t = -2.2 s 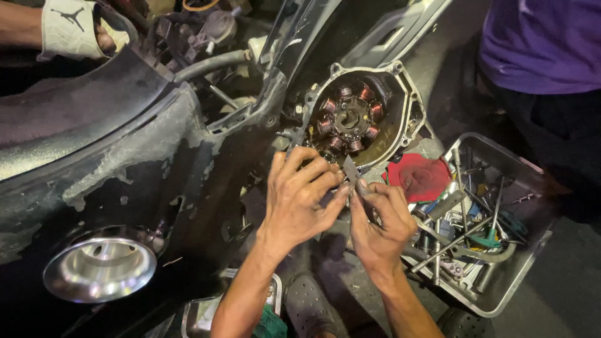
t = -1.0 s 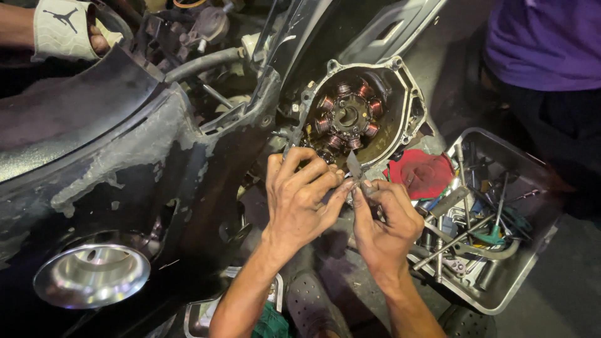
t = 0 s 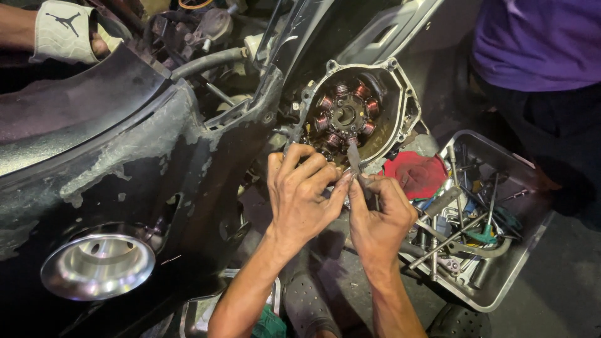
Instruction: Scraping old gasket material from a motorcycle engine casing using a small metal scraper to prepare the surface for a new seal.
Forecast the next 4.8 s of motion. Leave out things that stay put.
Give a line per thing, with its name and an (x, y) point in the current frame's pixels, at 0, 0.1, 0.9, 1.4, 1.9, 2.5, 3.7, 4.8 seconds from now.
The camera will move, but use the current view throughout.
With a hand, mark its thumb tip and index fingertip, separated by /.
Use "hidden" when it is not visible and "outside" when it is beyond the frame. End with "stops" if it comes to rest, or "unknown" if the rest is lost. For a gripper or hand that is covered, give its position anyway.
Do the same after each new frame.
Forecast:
flat metal scraper: (356, 167) (356, 166) (426, 180) (456, 171) (387, 192) (370, 172) (369, 169) (370, 176)
left hand: (348, 174)/(337, 182) (349, 173)/(337, 183) (341, 189)/(336, 181) (339, 190)/(335, 181) (340, 191)/(336, 181) (338, 190)/(335, 181) (334, 187)/(331, 181) (342, 196)/(336, 179)
right hand: (355, 178)/(361, 194) (355, 178)/(360, 195) (397, 171)/(412, 158) (416, 163)/(421, 161) (395, 170)/(396, 155) (374, 173)/(373, 147) (373, 172)/(371, 149) (371, 176)/(376, 149)

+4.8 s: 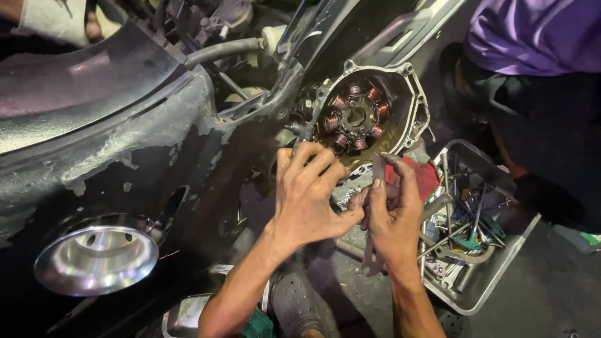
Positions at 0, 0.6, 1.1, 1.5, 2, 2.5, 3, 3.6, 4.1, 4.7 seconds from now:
left hand: (350, 199)/(345, 181) (360, 204)/(346, 184) (360, 201)/(345, 184) (365, 190)/(363, 169) (367, 180)/(364, 167) (367, 176)/(365, 167) (358, 183)/(363, 166) (361, 183)/(363, 168) (364, 180)/(364, 167) (364, 176)/(364, 167)
right hand: (378, 180)/(385, 154) (379, 176)/(383, 154) (387, 173)/(384, 155) (369, 193)/(378, 183) (366, 187)/(367, 193) (368, 186)/(368, 193) (369, 185)/(371, 191) (372, 184)/(373, 192) (370, 183)/(372, 190) (375, 177)/(375, 186)

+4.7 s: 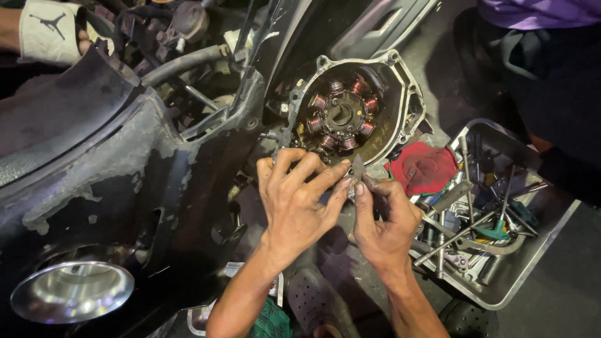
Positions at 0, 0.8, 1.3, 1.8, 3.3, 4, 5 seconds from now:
flat metal scraper: (359, 176) (357, 175) (358, 174) (357, 176) (386, 186) (371, 183) (367, 186)
left hand: (348, 180)/(348, 171) (348, 181)/(349, 171) (349, 180)/(348, 172) (347, 181)/(348, 171) (341, 200)/(341, 176) (337, 202)/(340, 175) (334, 204)/(339, 177)
right hand: (362, 180)/(364, 189) (359, 181)/(361, 190) (361, 181)/(362, 191) (359, 184)/(361, 194) (385, 192)/(381, 190) (371, 194)/(359, 198) (367, 194)/(354, 198)

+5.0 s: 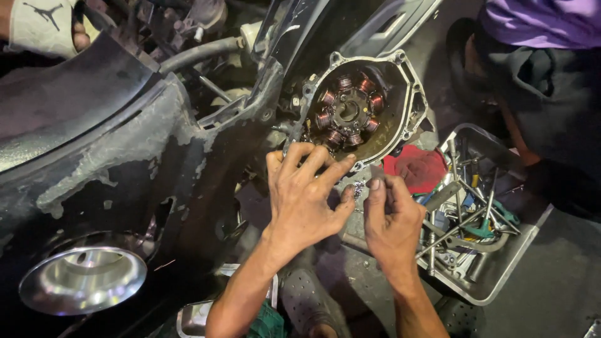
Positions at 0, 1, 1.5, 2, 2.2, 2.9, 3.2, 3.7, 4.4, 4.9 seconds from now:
right hand: (377, 184)/(364, 188) (370, 187)/(358, 191) (386, 175)/(372, 180) (382, 179)/(368, 183) (384, 179)/(370, 185) (379, 179)/(366, 184) (386, 178)/(374, 182) (383, 178)/(369, 182) (378, 179)/(366, 182) (374, 180)/(362, 184)

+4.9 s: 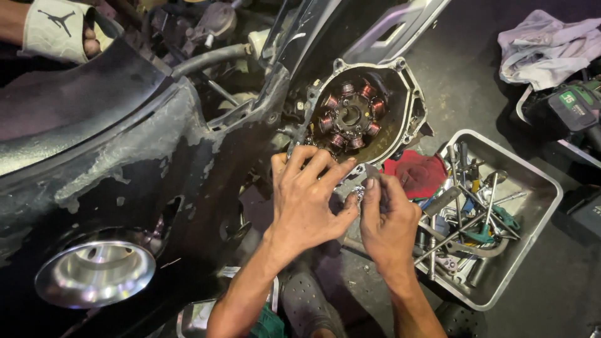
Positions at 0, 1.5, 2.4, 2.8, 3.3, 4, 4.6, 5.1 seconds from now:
flat metal scraper: (372, 175) (377, 178) (374, 175) (372, 174) (369, 177) (385, 174) (436, 243) (380, 209)
left hand: (351, 200)/(354, 166) (351, 198)/(354, 163) (350, 199)/(354, 166) (340, 194)/(351, 168) (341, 194)/(352, 168) (350, 188)/(355, 165) (350, 192)/(360, 165) (338, 196)/(349, 166)
right hand: (375, 182)/(364, 186) (379, 183)/(366, 189) (373, 181)/(369, 181) (374, 179)/(366, 181) (373, 181)/(361, 183) (387, 180)/(387, 171) (457, 169)/(460, 184) (383, 196)/(389, 172)

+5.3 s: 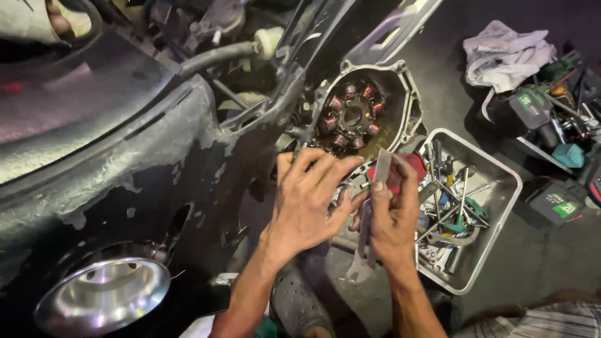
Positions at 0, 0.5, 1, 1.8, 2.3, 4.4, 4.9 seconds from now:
flat metal scraper: (373, 202) (360, 196) (357, 198) (361, 196) (360, 198) hidden (377, 168)
left hand: (348, 192)/(363, 160) (342, 187)/(358, 156) (342, 190)/(357, 156) (345, 194)/(358, 159) (344, 194)/(359, 159) (397, 243)/(395, 240) (274, 226)/(262, 208)
right hand: (391, 183)/(399, 160) (367, 181)/(375, 155) (366, 184)/(375, 161) (368, 175)/(379, 149) (364, 180)/(376, 155) (410, 263)/(400, 230) (388, 179)/(384, 158)

